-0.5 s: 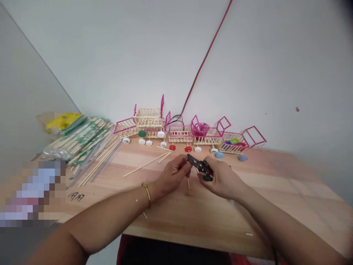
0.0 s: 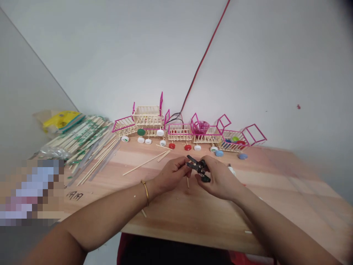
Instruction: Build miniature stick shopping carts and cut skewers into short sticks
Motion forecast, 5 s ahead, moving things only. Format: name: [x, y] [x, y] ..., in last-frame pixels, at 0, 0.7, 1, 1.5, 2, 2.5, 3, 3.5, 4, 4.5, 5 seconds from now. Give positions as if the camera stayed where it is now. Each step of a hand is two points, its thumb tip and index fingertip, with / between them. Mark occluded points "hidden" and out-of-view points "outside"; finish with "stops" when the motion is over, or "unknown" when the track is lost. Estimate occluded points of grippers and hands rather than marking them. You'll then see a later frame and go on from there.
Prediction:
green-handled pruning shears: [200, 167] [199, 167] [199, 169] [199, 169] [199, 170] [200, 172] [213, 162] [211, 164] [215, 165] stops
bunch of short wooden sticks: [186, 164] [186, 164] [187, 167] [186, 166] [187, 168] [186, 168] [182, 164] [175, 157] [174, 159] [180, 159] [188, 162]
short wooden stick: [188, 181] [188, 181] [188, 181] [188, 181] [188, 181] [188, 181] [188, 181] [188, 181] [188, 181] [187, 167] [190, 165]
left hand: [193, 165]/[191, 172] [194, 167]/[190, 171] [194, 169]/[190, 175] [194, 170]/[192, 173] [195, 169]/[192, 176] [192, 170]/[190, 177] [187, 157]/[191, 157] [177, 150]/[178, 149] [176, 149]/[177, 151] [182, 152]/[185, 152] [194, 168]/[198, 171]
right hand: [200, 175]/[204, 171] [199, 175]/[201, 170] [197, 176]/[200, 171] [198, 177]/[203, 173] [196, 176]/[197, 169] [199, 178]/[202, 174] [203, 166]/[206, 162] [204, 168]/[210, 159] [190, 177]/[193, 179] [191, 170]/[192, 173] [188, 177]/[183, 180]

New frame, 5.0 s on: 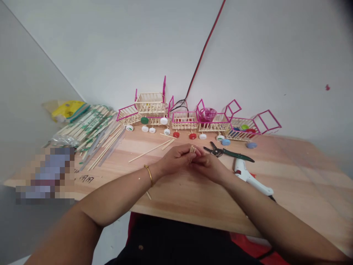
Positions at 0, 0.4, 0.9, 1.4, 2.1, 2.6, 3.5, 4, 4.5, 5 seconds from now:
green-handled pruning shears: [219, 152] [219, 152] [219, 152] [219, 152] [219, 152] [219, 152] [219, 152] [218, 153] [218, 151] [212, 158]
bunch of short wooden sticks: [192, 150] [191, 152] [194, 153] [193, 152] [184, 144] [194, 154] [190, 156] [188, 154] [188, 155] [190, 158]
left hand: [197, 155]/[202, 158] [196, 154]/[201, 155] [198, 158]/[203, 160] [198, 157]/[203, 156] [186, 145]/[184, 153] [195, 153]/[196, 151] [198, 156]/[197, 161] [198, 154]/[198, 158] [198, 156]/[199, 161] [200, 158]/[201, 161]
right hand: [191, 164]/[187, 167] [190, 164]/[186, 165] [190, 164]/[189, 168] [188, 164]/[188, 168] [190, 164]/[192, 169] [191, 163]/[195, 170] [189, 164]/[190, 167] [216, 164]/[223, 150] [223, 165]/[221, 147] [217, 173]/[215, 148]

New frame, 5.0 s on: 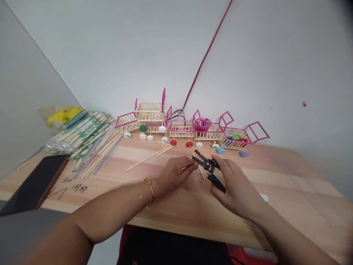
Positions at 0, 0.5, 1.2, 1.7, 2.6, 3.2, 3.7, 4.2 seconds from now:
green-handled pruning shears: [210, 166] [205, 168] [208, 169] [207, 166] [204, 165] [203, 166] [203, 167] [202, 164]
right hand: [214, 182]/[211, 157] [211, 185]/[209, 161] [211, 181]/[207, 159] [212, 180]/[205, 157] [207, 177]/[202, 157] [205, 178]/[200, 158] [205, 178]/[199, 157] [203, 175]/[198, 160]

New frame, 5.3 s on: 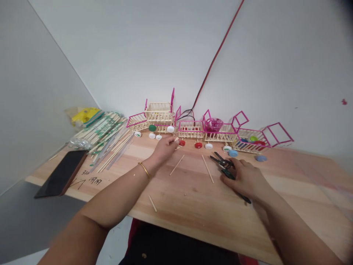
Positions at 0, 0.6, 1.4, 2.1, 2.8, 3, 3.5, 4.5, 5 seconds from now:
bunch of short wooden sticks: hidden [183, 156] [194, 158] [194, 159] [204, 168] [202, 168] [200, 170] stops
right hand: [223, 174]/[228, 160] [216, 172]/[219, 175] [203, 176]/[201, 177] [200, 177]/[199, 181] [201, 176]/[202, 182] [201, 177]/[201, 181] [201, 176]/[201, 181] [199, 177]/[200, 181] [210, 177]/[209, 167]

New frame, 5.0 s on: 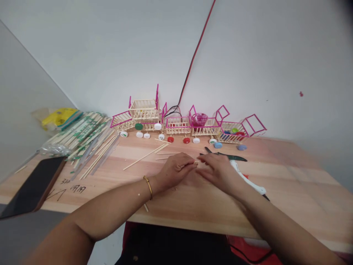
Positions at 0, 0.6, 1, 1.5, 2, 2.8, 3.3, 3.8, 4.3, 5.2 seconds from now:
green-handled pruning shears: [219, 155] [211, 161] [211, 159] [197, 161] [197, 162] [200, 161] [201, 163] [200, 162] [201, 164] [229, 151]
bunch of short wooden sticks: [188, 165] [183, 161] [182, 159] [183, 163] [183, 164] [187, 160] [189, 162] [188, 160] [189, 163] [170, 139]
left hand: [197, 166]/[197, 168] [193, 161]/[192, 166] [191, 159]/[191, 164] [192, 161]/[196, 160] [192, 163]/[196, 162] [195, 161]/[194, 164] [195, 162]/[194, 168] [195, 163]/[192, 165] [196, 164]/[192, 170] [176, 141]/[175, 147]
right hand: [198, 170]/[198, 161] [218, 170]/[214, 153] [216, 169]/[211, 150] [207, 176]/[202, 151] [207, 178]/[202, 153] [206, 175]/[200, 152] [206, 177]/[199, 154] [203, 175]/[198, 154] [204, 179]/[198, 157] [219, 157]/[223, 140]

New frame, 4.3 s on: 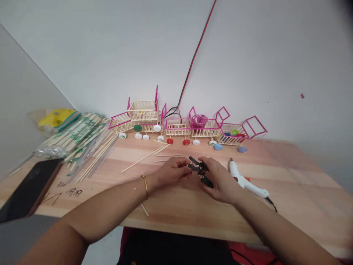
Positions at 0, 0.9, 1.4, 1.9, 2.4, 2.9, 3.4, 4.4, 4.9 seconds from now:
green-handled pruning shears: [201, 169] [230, 155] [210, 161] [216, 163] [226, 181] stops
bunch of short wooden sticks: [188, 166] [169, 141] [171, 150] [173, 150] [175, 150] [163, 147] [164, 148] [165, 151] [162, 146]
left hand: [196, 167]/[191, 173] [176, 143]/[174, 149] [170, 156]/[168, 156] [170, 164]/[170, 163] [172, 157]/[171, 158] [168, 144]/[167, 143] [169, 144]/[168, 142] [170, 145]/[167, 144] [167, 140]/[163, 140]
right hand: [204, 182]/[198, 160] [219, 160]/[223, 142] [205, 171]/[208, 152] [215, 169]/[220, 154] [205, 156]/[203, 155] [195, 152]/[194, 151] [189, 154]/[188, 152] [180, 190]/[179, 192] [176, 168]/[174, 170]

